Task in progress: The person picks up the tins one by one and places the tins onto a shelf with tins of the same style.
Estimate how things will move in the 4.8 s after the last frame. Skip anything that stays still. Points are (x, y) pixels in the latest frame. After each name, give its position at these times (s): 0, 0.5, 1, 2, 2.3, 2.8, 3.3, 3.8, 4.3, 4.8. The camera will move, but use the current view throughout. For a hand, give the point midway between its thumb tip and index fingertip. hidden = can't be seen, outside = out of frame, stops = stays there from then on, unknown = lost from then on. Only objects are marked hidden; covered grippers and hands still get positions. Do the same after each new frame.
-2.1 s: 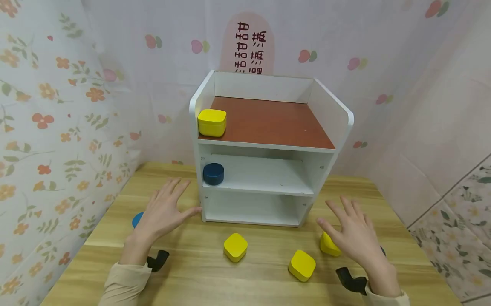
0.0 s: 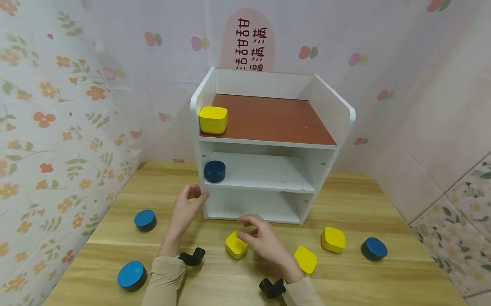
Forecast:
yellow square tin: (236, 245) (237, 245) (237, 245) (240, 212) (247, 187) (255, 127) (253, 122) (248, 122) stops
right hand: (239, 228) (234, 240) (234, 248) (235, 218) (241, 193) (247, 129) (247, 118) (243, 118) (242, 100) (261, 106)

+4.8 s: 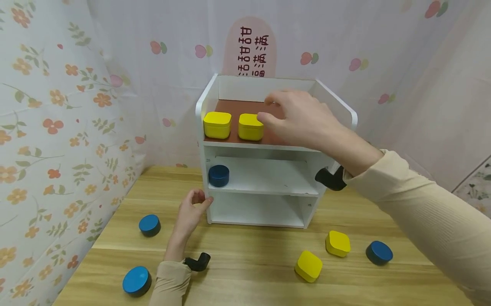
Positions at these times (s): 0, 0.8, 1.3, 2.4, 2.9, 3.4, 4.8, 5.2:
yellow square tin: (338, 244) (338, 244) (338, 244) (338, 244) (338, 243) (336, 243) (337, 203) (330, 191)
right hand: (264, 110) (358, 120) (361, 181) (336, 235) (334, 241) (333, 241) (333, 205) (325, 193)

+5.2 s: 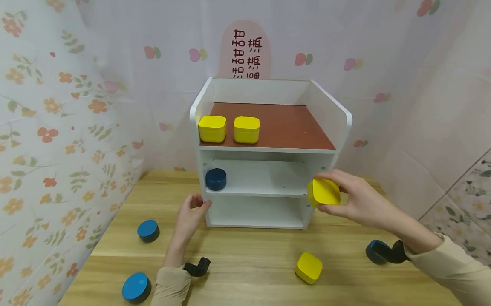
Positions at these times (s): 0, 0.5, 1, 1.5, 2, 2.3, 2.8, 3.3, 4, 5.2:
yellow square tin: (324, 193) (312, 161) (294, 134) (285, 131) stops
right hand: (321, 194) (307, 162) (289, 132) (278, 129) (275, 128) (275, 128) (274, 124) (285, 124) (312, 179) (306, 244)

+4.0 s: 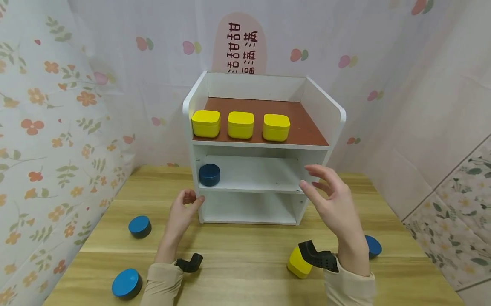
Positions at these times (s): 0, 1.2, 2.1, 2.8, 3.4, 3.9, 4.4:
yellow square tin: (299, 263) (299, 263) (300, 263) (302, 262) (303, 250) (316, 220) (321, 181)
right hand: (306, 176) (299, 240) (299, 256) (300, 262) (301, 250) (312, 219) (318, 181)

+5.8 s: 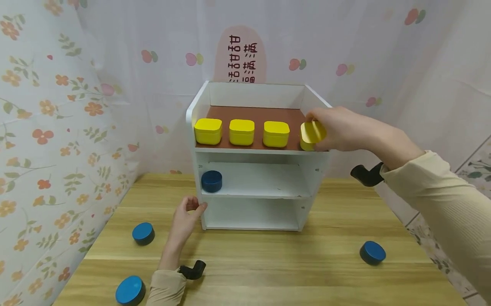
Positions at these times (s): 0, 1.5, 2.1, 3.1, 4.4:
right hand: (314, 135) (309, 114) (347, 120) (378, 217) (375, 248)

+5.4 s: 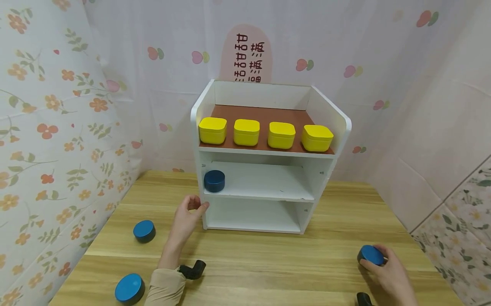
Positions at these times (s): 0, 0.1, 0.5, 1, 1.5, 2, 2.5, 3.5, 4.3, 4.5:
blue round tin: (371, 258) (369, 254) (356, 239) (334, 224) (304, 208) (275, 194) (256, 184) (244, 180) stops
right hand: (372, 252) (370, 249) (356, 236) (334, 222) (303, 208) (274, 195) (256, 184) (242, 181) stops

